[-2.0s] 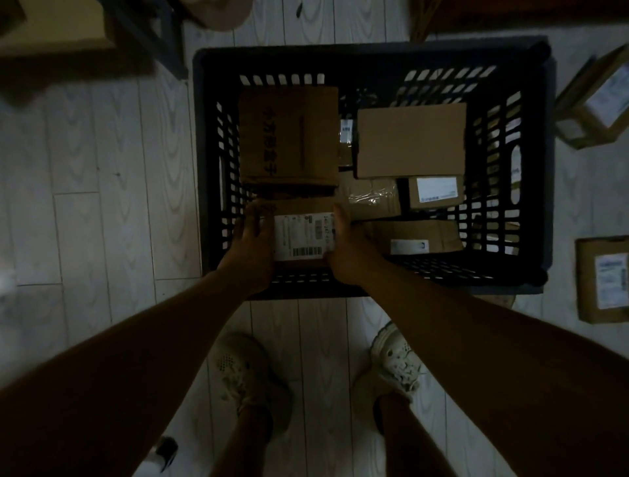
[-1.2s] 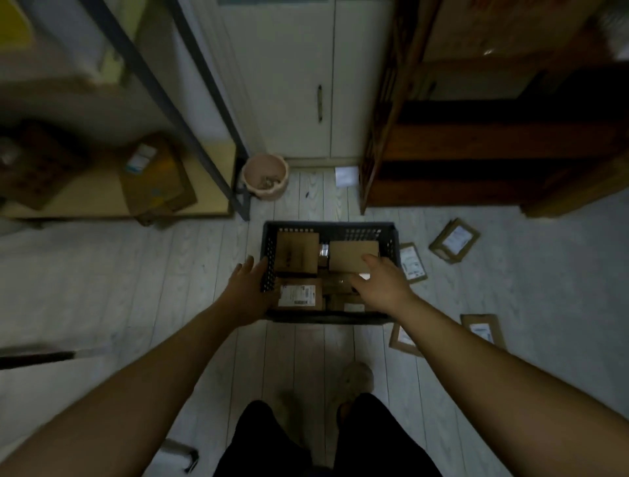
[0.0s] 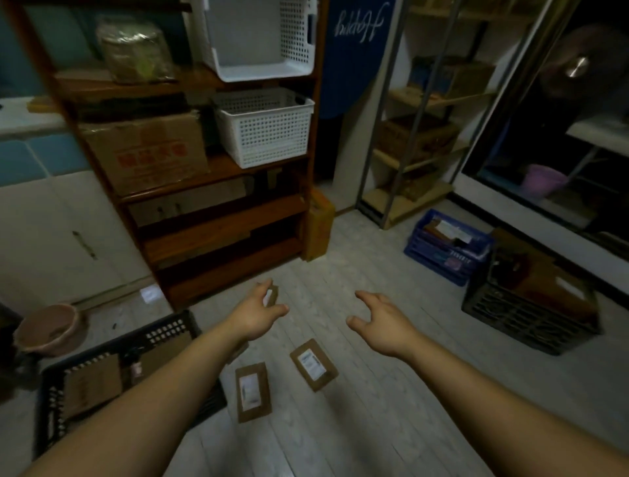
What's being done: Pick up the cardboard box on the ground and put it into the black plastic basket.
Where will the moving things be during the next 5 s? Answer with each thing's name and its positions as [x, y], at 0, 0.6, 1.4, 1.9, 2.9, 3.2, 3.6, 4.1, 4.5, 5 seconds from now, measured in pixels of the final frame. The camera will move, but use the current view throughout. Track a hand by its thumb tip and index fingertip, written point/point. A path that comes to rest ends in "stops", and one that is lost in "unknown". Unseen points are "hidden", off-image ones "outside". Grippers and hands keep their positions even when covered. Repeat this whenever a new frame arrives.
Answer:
flat cardboard box with barcode label: [313, 364] [313, 364] [313, 364] [313, 365] [292, 284] [296, 272] [293, 273] [298, 209] [329, 176] [225, 181]
left hand: [288, 303]/[271, 276] [332, 281]/[312, 272] [333, 336]/[310, 335] [315, 362]/[300, 364] [295, 298]/[280, 290] [293, 293]/[284, 282] [290, 292]/[282, 283] [300, 219]/[281, 204] [330, 178]/[313, 156] [165, 195]/[159, 184]
right hand: [345, 313]/[358, 287] [378, 292]/[387, 281] [360, 324]/[357, 315] [328, 359]/[327, 352] [306, 289]/[309, 274] [309, 283]/[314, 267] [306, 284]/[313, 267] [318, 213]/[325, 191] [351, 145]/[361, 120] [270, 149]/[277, 121]

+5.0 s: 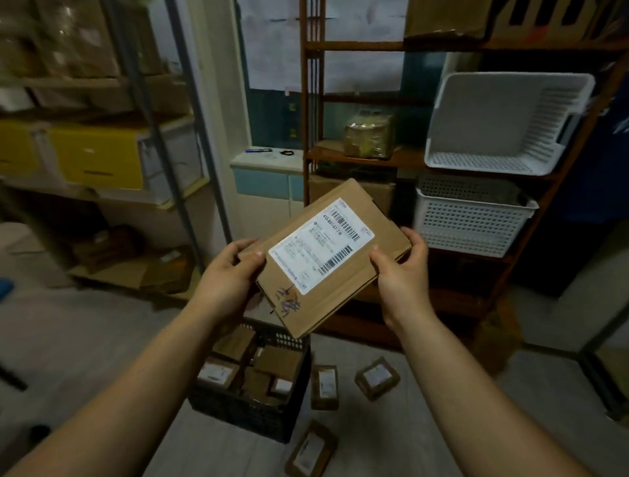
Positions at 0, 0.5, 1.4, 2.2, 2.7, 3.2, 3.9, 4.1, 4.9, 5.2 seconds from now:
flat cardboard box with barcode label: [326, 256] [220, 257] [241, 227] [267, 336] [277, 358] stops
left hand: [261, 249]/[263, 239] [177, 250]/[159, 234] [218, 240]/[219, 207] [251, 344]/[255, 331] [266, 369]/[267, 356] [261, 340]/[264, 330] [247, 266]/[253, 250] [248, 259]/[256, 240] [326, 283]/[322, 261] [323, 313]/[319, 293]
right hand: [372, 246]/[402, 223] [252, 261]/[276, 245] [245, 246]/[274, 233] [267, 348]/[283, 339] [277, 372]/[291, 361] [268, 351]/[281, 345] [262, 283]/[279, 273] [267, 281]/[287, 270] [370, 301]/[388, 284] [377, 330]/[395, 316]

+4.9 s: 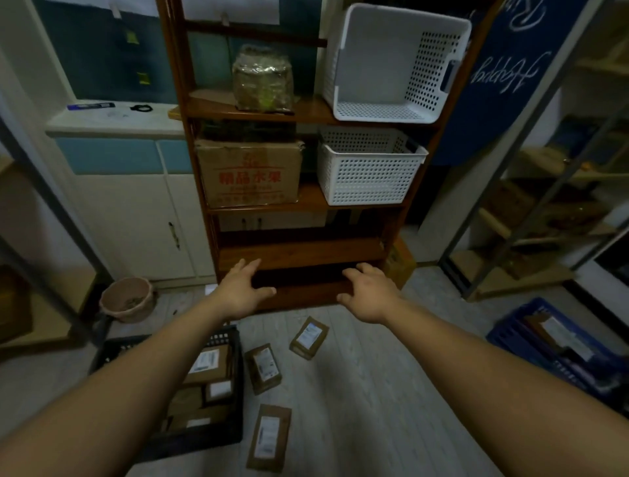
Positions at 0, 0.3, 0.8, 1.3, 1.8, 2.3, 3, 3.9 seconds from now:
flat cardboard box with barcode label: [268, 438] [268, 438] [268, 438] [272, 434] [270, 440] [269, 361] [267, 336] [238, 256]
left hand: [277, 285]/[259, 256] [278, 319]/[262, 294] [269, 395]/[251, 380] [275, 420]/[259, 409] [276, 425]/[266, 427] [264, 375]/[253, 355] [257, 348]/[253, 330] [212, 266]/[212, 257]
right hand: [335, 291]/[344, 265] [346, 318]/[354, 294] [326, 361]/[325, 348] [288, 400]/[292, 389] [280, 419]/[282, 413] [280, 358]/[282, 340] [282, 334]/[286, 313] [271, 251]/[274, 211]

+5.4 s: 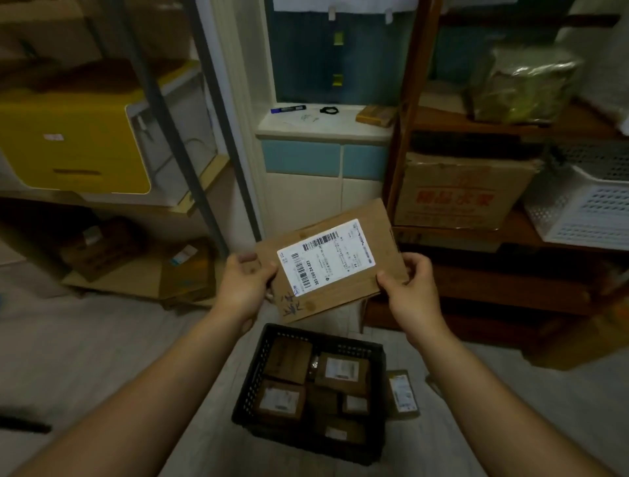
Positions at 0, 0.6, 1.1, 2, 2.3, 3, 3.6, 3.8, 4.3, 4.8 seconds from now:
flat cardboard box with barcode label: [330, 260] [327, 293] [341, 357] [343, 366] stops
cardboard box with blue-marked label: [433, 385] [433, 385] [433, 385] [433, 385] [433, 385] [433, 385] [433, 385] [433, 385] [433, 385] [449, 377]
left hand: [273, 264]/[259, 253] [300, 288]/[303, 275] [322, 361]/[321, 354] [328, 355]/[321, 340] [325, 337]/[320, 325] [480, 349]/[457, 308] [550, 357]/[515, 331] [540, 342]/[514, 324] [513, 356]/[489, 346] [460, 389]/[435, 381]
right hand: [382, 269]/[399, 250] [346, 314]/[358, 295] [354, 374]/[361, 364] [357, 363]/[366, 356] [381, 353]/[387, 349] [572, 393]/[587, 367] outside outside [558, 356]/[555, 353] [477, 375]/[478, 362]

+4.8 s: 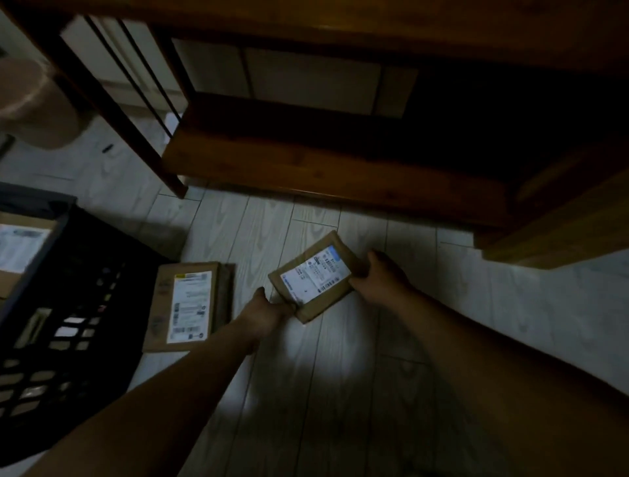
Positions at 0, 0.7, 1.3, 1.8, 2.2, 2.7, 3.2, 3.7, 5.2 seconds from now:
cardboard box with blue-marked label: [317, 276] [305, 225] hidden hidden hidden hidden hidden hidden outside
left hand: [297, 304]/[260, 285] [275, 243]/[251, 196] unknown
right hand: [349, 276]/[366, 248] [340, 240]/[350, 218] unknown

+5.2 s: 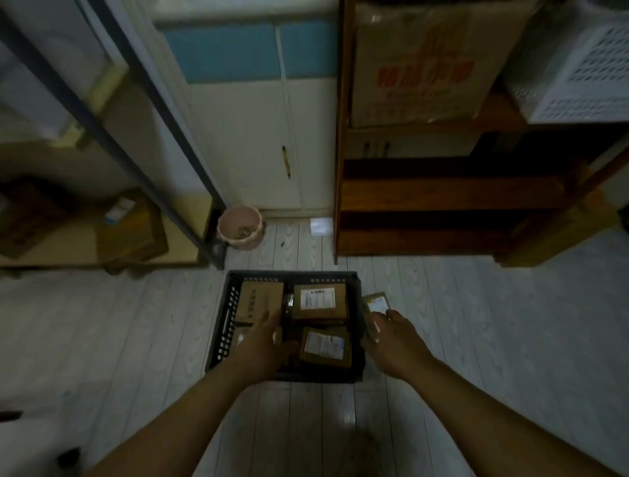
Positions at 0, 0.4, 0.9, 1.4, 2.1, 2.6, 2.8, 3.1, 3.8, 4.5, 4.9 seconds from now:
cardboard box with yellow-marked label: [376, 309] [376, 309] [376, 309] [376, 309] [376, 309] [378, 314] [373, 314] [383, 285] [398, 258] [458, 253] [425, 281]
left hand: [297, 339]/[287, 300] [350, 392]/[323, 318] [608, 425]/[515, 310] [604, 330]/[537, 270] [429, 297]/[402, 288] [388, 321]/[374, 318] [382, 323]/[371, 321] [393, 300]/[379, 291] [408, 276]/[401, 263] [533, 291]/[505, 239] [477, 410]/[382, 327]
right hand: [359, 336]/[363, 325] [459, 386]/[479, 334] outside outside [476, 281]/[467, 263] [401, 318]/[401, 309] [392, 322]/[387, 316] [402, 294]/[400, 285] [423, 271]/[419, 256] [579, 216]/[558, 163] outside/[624, 252]

